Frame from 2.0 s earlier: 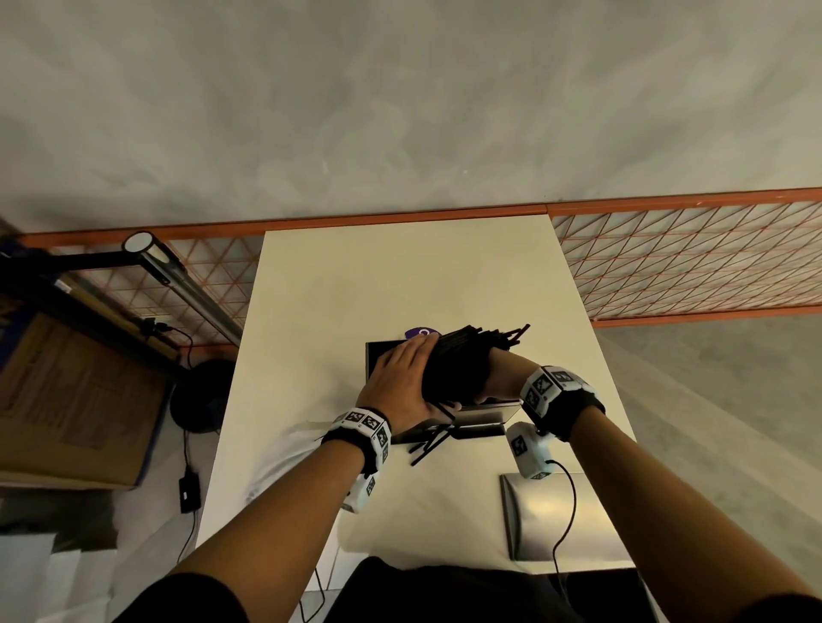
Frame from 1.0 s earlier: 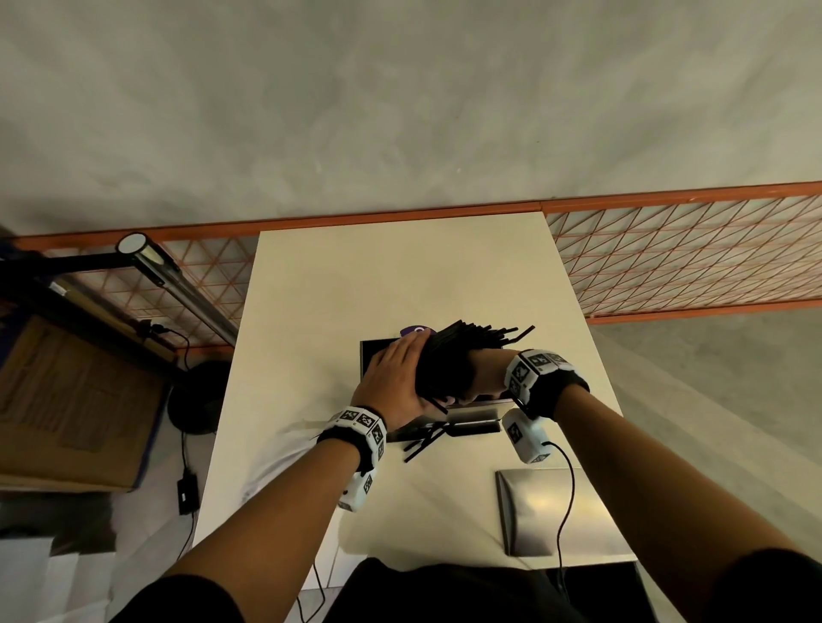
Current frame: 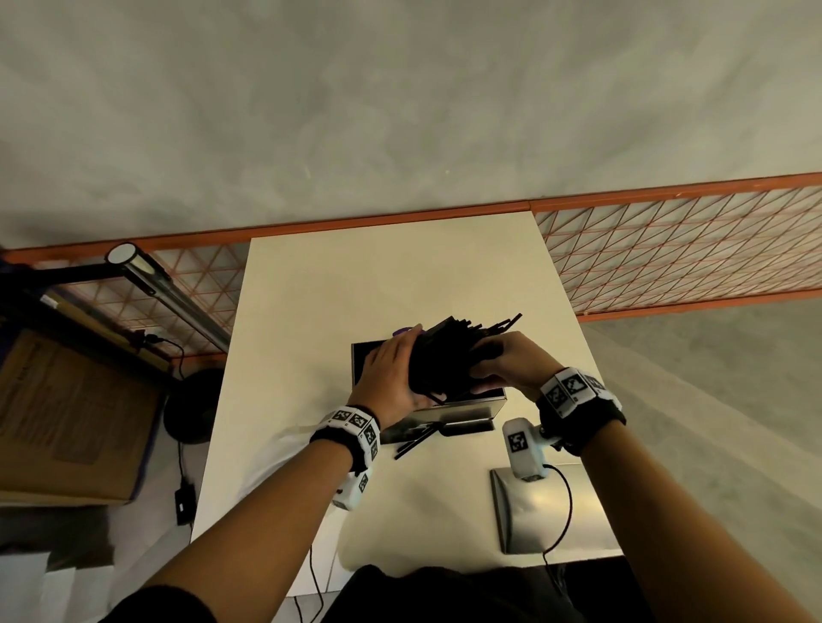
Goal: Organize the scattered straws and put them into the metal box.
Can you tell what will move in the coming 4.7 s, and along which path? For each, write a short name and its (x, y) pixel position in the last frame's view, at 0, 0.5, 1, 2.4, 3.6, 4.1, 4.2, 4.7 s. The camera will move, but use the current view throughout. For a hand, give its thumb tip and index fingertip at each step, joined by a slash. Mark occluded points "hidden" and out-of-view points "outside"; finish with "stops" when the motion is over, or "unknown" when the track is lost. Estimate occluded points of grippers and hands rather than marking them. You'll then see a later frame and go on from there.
bundle of black straws: (443, 357) (456, 360) (464, 366) (447, 367) (458, 356) (448, 358) (448, 359) (436, 370)
left hand: (442, 397)/(417, 328) (436, 394)/(445, 329) (431, 389)/(455, 334) (444, 408)/(428, 336) (451, 386)/(446, 349) (459, 382)/(454, 336) (459, 386)/(447, 334) (420, 404)/(424, 340)
right hand: (477, 376)/(469, 368) (467, 371)/(470, 365) (516, 324)/(526, 312) (469, 342)/(469, 356) (479, 327)/(470, 337) (469, 335)/(465, 328) (473, 332)/(466, 326) (469, 338)/(471, 322)

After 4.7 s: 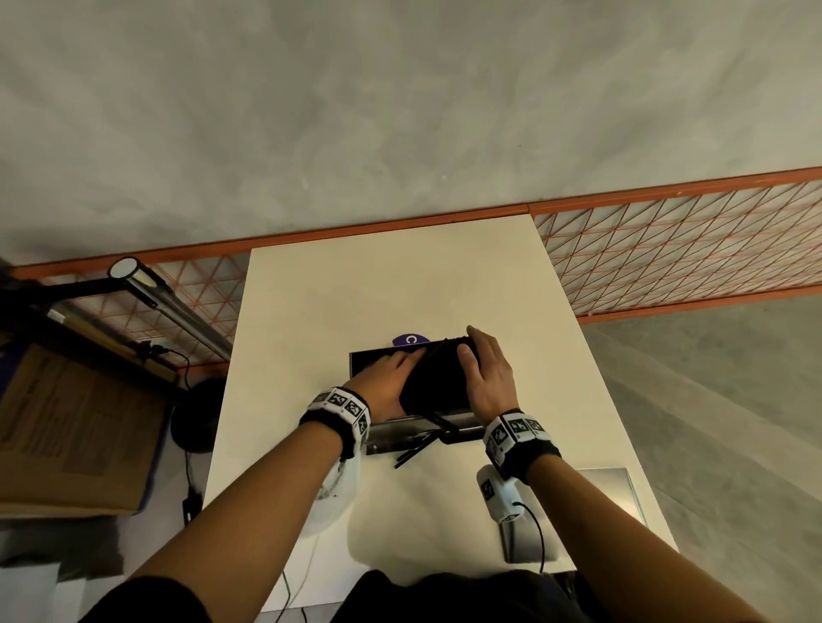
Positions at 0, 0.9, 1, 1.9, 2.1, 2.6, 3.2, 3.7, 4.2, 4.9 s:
bundle of black straws: (434, 378) (443, 376) (444, 376) (437, 376) (434, 378) (449, 380) (445, 376) (452, 370) (450, 374) (442, 377)
left hand: (419, 412)/(422, 347) (419, 396)/(437, 348) (418, 394)/(434, 349) (417, 408)/(420, 349) (411, 416)/(415, 351) (410, 392)/(456, 344) (419, 413)/(428, 350) (444, 398)/(430, 349) (451, 409)/(430, 348) (451, 413)/(429, 347)
right hand: (466, 346)/(468, 329) (479, 326)/(468, 325) (485, 326)/(473, 323) (469, 334)/(464, 329) (466, 344)/(464, 334) (485, 332)/(475, 326) (487, 333)/(479, 328) (489, 392)/(492, 383) (475, 404)/(480, 387) (463, 409)/(469, 387)

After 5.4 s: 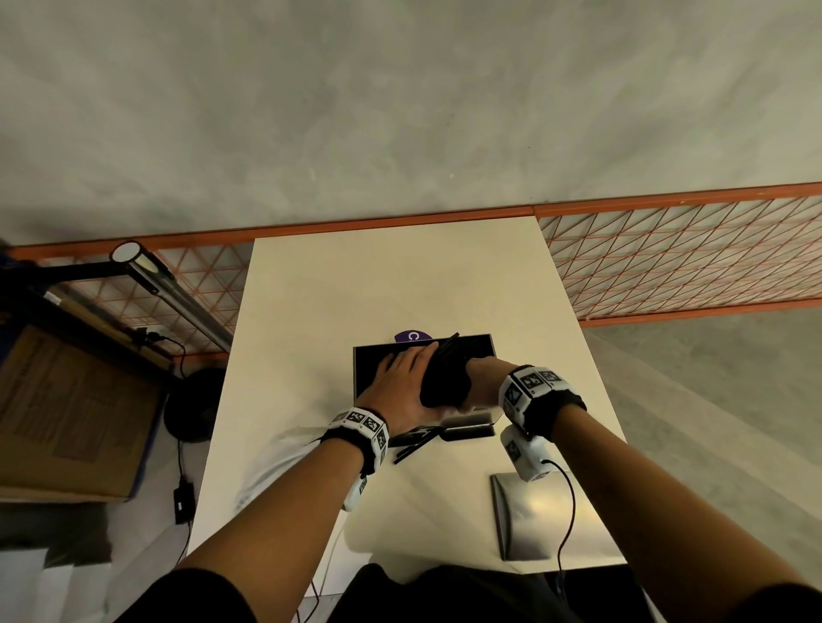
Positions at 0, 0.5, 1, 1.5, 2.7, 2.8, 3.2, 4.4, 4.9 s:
bundle of black straws: (444, 372) (449, 366) (459, 367) (467, 364) (466, 367) (468, 367) (451, 366) (441, 348) (441, 348)
left hand: (454, 410)/(433, 343) (455, 409)/(431, 340) (461, 411)/(433, 338) (438, 390)/(438, 335) (459, 389)/(456, 347) (455, 388)/(447, 344) (441, 416)/(419, 341) (431, 375)/(426, 330) (432, 373)/(426, 329)
right hand: (463, 406)/(464, 392) (455, 395)/(456, 385) (447, 402)/(443, 390) (464, 373)/(455, 368) (464, 347)/(460, 336) (478, 341)/(477, 329) (470, 353)/(467, 340) (423, 417)/(423, 430) (419, 428)/(416, 438)

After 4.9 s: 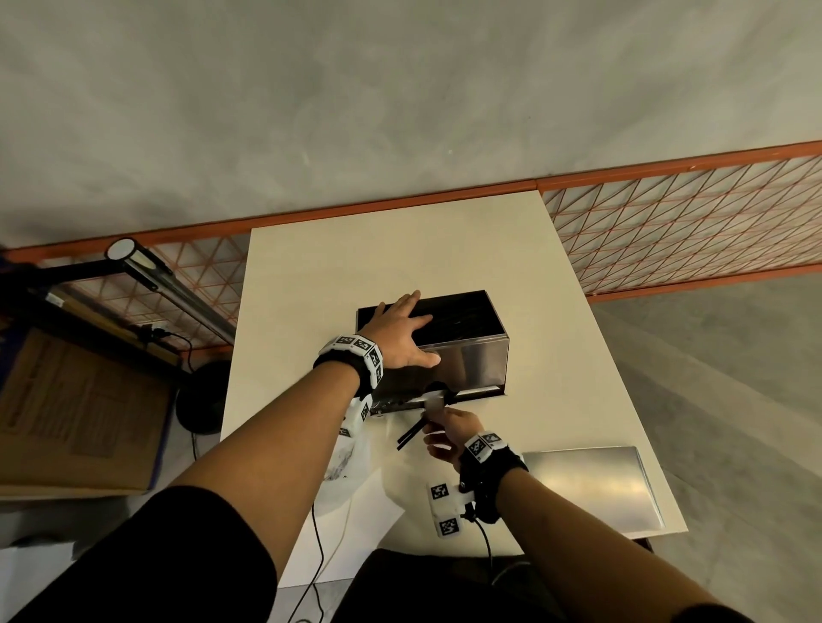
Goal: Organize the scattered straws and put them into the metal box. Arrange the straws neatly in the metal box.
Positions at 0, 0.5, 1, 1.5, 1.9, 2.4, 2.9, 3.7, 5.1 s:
bundle of black straws: (447, 319) (447, 319) (447, 319) (447, 319) (447, 319) (452, 367) (443, 377) (436, 403) (451, 425)
open metal box: (435, 349) (435, 349) (435, 349) (435, 349) (435, 349) (435, 349) (436, 377) (428, 391) (428, 403)
pair of black straws: (414, 432) (404, 479) (506, 363) (492, 332) (469, 349) hidden hidden hidden hidden
left hand: (437, 358)/(429, 314) (438, 362)/(429, 315) (443, 390)/(432, 327) (449, 370)/(449, 345) (412, 369)/(417, 362) (456, 387)/(432, 335) (455, 414)/(441, 354) (457, 443)/(438, 377) (457, 487)/(446, 412)
right hand: (427, 413)/(424, 424) (395, 500)/(397, 509) (488, 392)/(486, 396) (447, 355)/(448, 357) (510, 309)/(501, 306) (461, 348)/(461, 339) (451, 364)/(451, 356) (453, 403)/(454, 390) (427, 347)/(422, 345)

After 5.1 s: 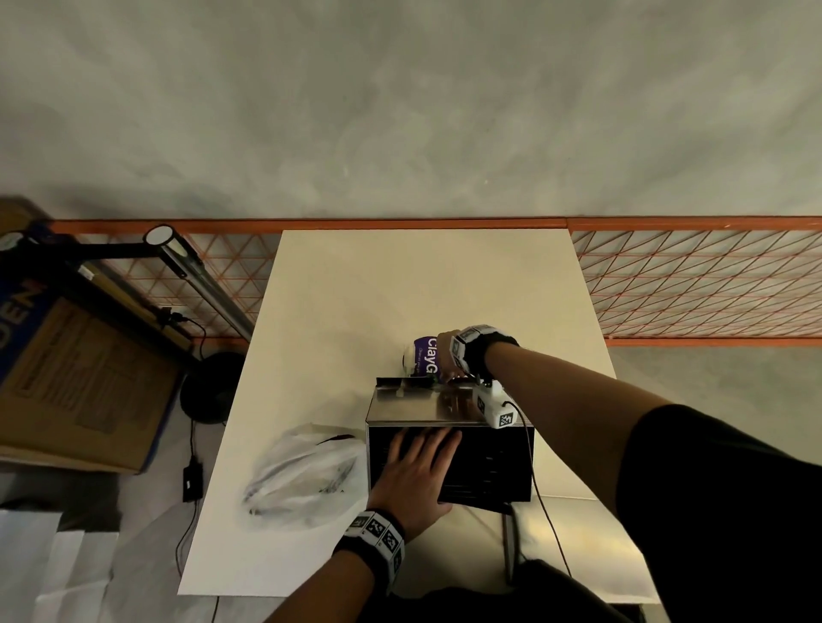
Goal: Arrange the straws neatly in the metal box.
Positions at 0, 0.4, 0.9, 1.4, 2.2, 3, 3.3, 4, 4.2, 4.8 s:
bundle of black straws: (470, 465) (469, 464) (469, 465) (470, 465) (472, 470) (472, 468) (472, 467) (464, 394) (467, 386) (467, 386)
open metal box: (450, 439) (449, 439) (449, 439) (449, 440) (448, 442) (447, 440) (448, 437) (445, 398) stops
pair of black straws: hidden hidden hidden (437, 357) (439, 342) (448, 335) (443, 303) (482, 295) (504, 321) (476, 358)
left hand: (454, 521)/(452, 441) (454, 522)/(452, 440) (453, 521)/(452, 439) (455, 523)/(453, 441) (454, 527)/(453, 446) (453, 525)/(453, 445) (454, 516)/(455, 441) (472, 421)/(451, 377) (467, 402)/(440, 366) (446, 393)/(442, 352)
right hand: (441, 372)/(437, 369) (445, 365)/(450, 360) (448, 369)/(450, 367) (450, 351)/(447, 344) (433, 328)/(441, 335) (444, 319)/(448, 327) (437, 266)/(438, 278) (498, 263)/(493, 275) (529, 302)/(521, 316) (486, 362)/(482, 370)

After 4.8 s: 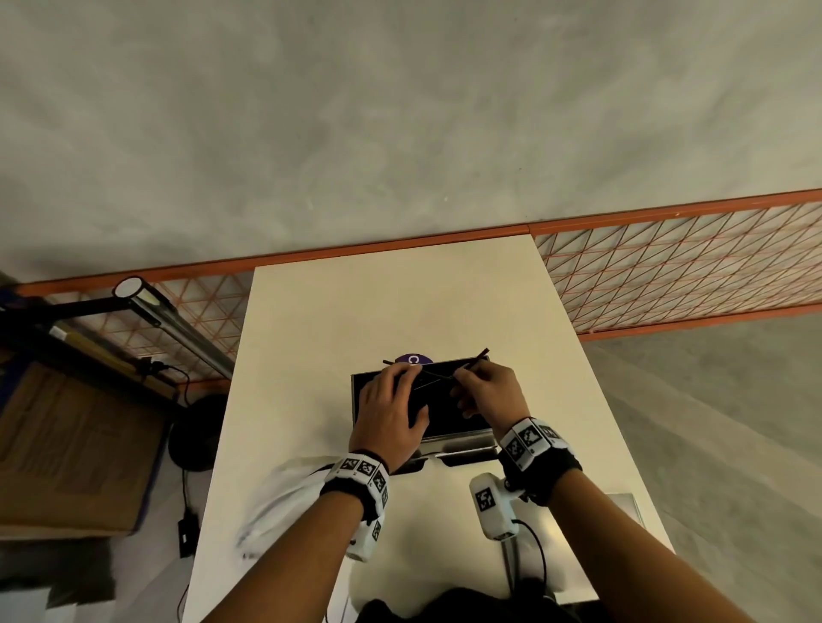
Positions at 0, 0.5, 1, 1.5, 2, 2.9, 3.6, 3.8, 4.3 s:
bundle of black straws: (438, 399) (438, 399) (438, 399) (437, 402) (429, 404) (436, 411) (430, 419) stops
pair of black straws: (450, 370) (468, 378) (462, 378) hidden hidden hidden hidden hidden hidden
left hand: (426, 408)/(418, 369) (440, 412)/(426, 374) (439, 408)/(429, 394) (427, 414)/(425, 387) (424, 434)/(423, 376) (454, 446)/(433, 383) (448, 458)/(429, 403) (449, 456)/(428, 412) (451, 462)/(425, 394)
right hand: (460, 373)/(457, 381) (481, 379)/(478, 388) (472, 377)/(470, 386) (454, 379)/(453, 373) (444, 393)/(448, 394) (447, 405)/(451, 398) (439, 419)/(448, 424) (437, 413)/(440, 409) (436, 412)/(433, 401)

